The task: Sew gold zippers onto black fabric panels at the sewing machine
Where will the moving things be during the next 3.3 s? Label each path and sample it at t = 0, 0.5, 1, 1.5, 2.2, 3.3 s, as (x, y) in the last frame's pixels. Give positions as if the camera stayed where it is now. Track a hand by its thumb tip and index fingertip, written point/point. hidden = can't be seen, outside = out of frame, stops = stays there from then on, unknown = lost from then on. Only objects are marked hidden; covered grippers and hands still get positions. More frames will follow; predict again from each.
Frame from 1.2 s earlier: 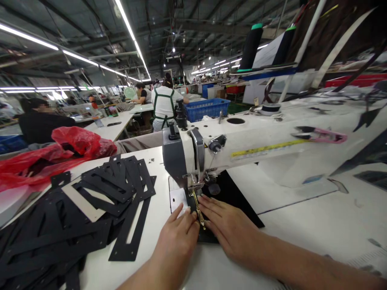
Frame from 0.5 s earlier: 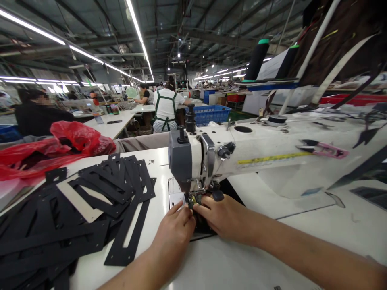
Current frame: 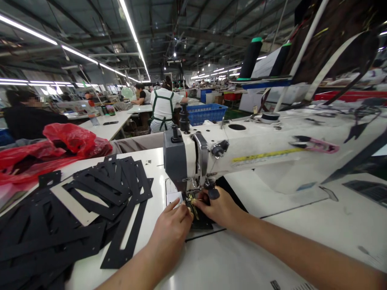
black fabric panel with gold zipper and slotted trim: (221, 200) (220, 199) (223, 201) (220, 192) stops
left hand: (190, 217)/(195, 218) (190, 219)/(197, 219) (190, 222)/(197, 219) (186, 211)/(194, 210) (187, 213)/(194, 211) (186, 207)/(190, 208)
right hand: (197, 199)/(199, 199) (198, 194)/(199, 196) (202, 228)/(192, 217) (200, 216)/(190, 208) (207, 205)/(194, 203) (199, 200)/(194, 204)

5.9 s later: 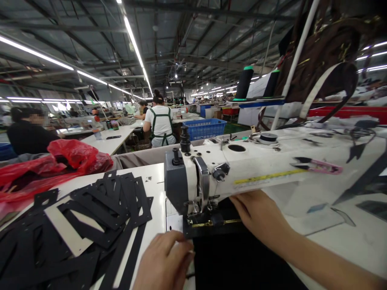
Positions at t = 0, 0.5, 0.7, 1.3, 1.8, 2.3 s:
black fabric panel with gold zipper and slotted trim: (236, 253) (243, 240) (242, 238) (242, 246) (238, 241) (231, 248)
left hand: (188, 252)/(194, 248) (182, 237)/(191, 232) (182, 239)/(192, 232) (182, 237)/(192, 233) (185, 231)/(193, 232) (185, 226)/(191, 228)
right hand: (226, 200)/(223, 201) (205, 235)/(192, 224) (204, 236)/(189, 224) (204, 236)/(188, 224) (204, 231)/(188, 226) (203, 227)/(188, 225)

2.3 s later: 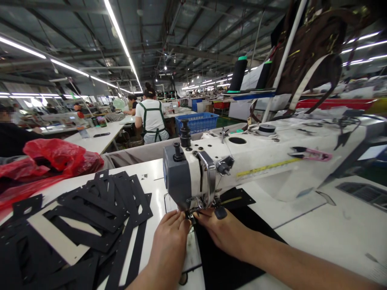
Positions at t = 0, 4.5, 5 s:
black slotted zipper trim piece: (129, 254) hidden outside
right hand: (205, 221)/(189, 220) (286, 217)/(308, 233) outside

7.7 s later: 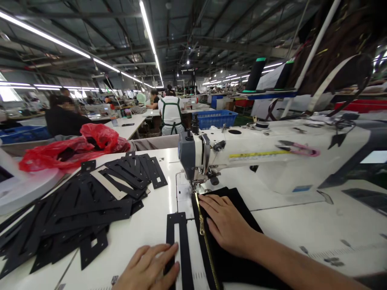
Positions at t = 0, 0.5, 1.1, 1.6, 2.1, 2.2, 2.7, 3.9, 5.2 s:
black fabric panel with gold zipper: (233, 238) (231, 236) (233, 219) (236, 217) (235, 218) (235, 218) (232, 220) (229, 201) (229, 200)
black slotted zipper trim piece: (178, 250) (199, 245) (205, 218) (208, 214) (210, 218) (210, 222) (205, 220) (204, 201) (205, 201)
left hand: (166, 280)/(182, 267) (183, 222)/(194, 214) (191, 221)/(197, 216) unknown
right hand: (208, 219)/(197, 203) (211, 231)/(197, 211) (206, 229)/(196, 204) (202, 224)/(197, 203) (207, 226)/(202, 202) (208, 226)/(200, 204) (213, 228)/(196, 208) (215, 214)/(197, 195) (212, 213)/(199, 200)

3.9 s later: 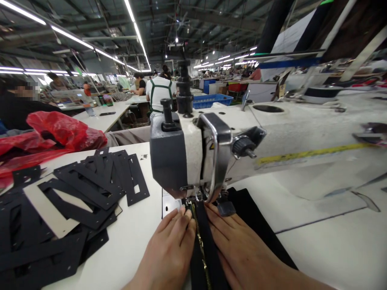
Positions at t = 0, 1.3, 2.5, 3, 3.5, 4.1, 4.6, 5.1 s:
black fabric panel with gold zipper: (243, 230) (243, 228) (256, 258) (253, 247) (245, 233) (244, 240) (243, 244) (240, 241)
black slotted zipper trim piece: (204, 248) (203, 246) (208, 265) (204, 255) (203, 243) (204, 247) (208, 252) (205, 250)
left hand: (193, 237)/(201, 223) (196, 231)/(199, 222) (188, 248)/(199, 244) (191, 246)/(198, 237) (189, 231)/(197, 223) (183, 231)/(197, 225) (190, 230)/(195, 224) (190, 231)/(195, 224)

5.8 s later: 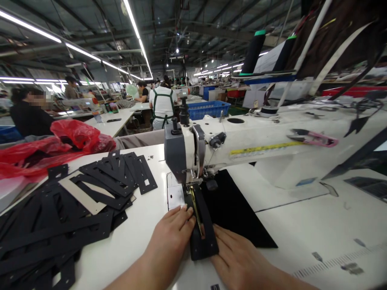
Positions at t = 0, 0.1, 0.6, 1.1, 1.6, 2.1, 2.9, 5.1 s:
black fabric panel with gold zipper: (229, 213) (228, 209) (226, 199) (222, 189) (222, 187) (219, 185) (219, 183) hidden
black slotted zipper trim piece: (200, 219) (199, 220) (198, 208) (195, 200) (194, 195) (192, 192) (192, 192) hidden
left hand: (191, 225)/(199, 219) (193, 224)/(199, 219) (190, 211)/(196, 207) (190, 201)/(197, 201) (183, 202)/(192, 196) (187, 203)/(191, 201) (186, 197)/(190, 200) unknown
right hand: (215, 252)/(201, 250) (215, 248)/(197, 243) (207, 226)/(196, 222) (199, 213)/(197, 216) (196, 203)/(191, 203) (201, 200)/(193, 203) (200, 198)/(193, 202) unknown

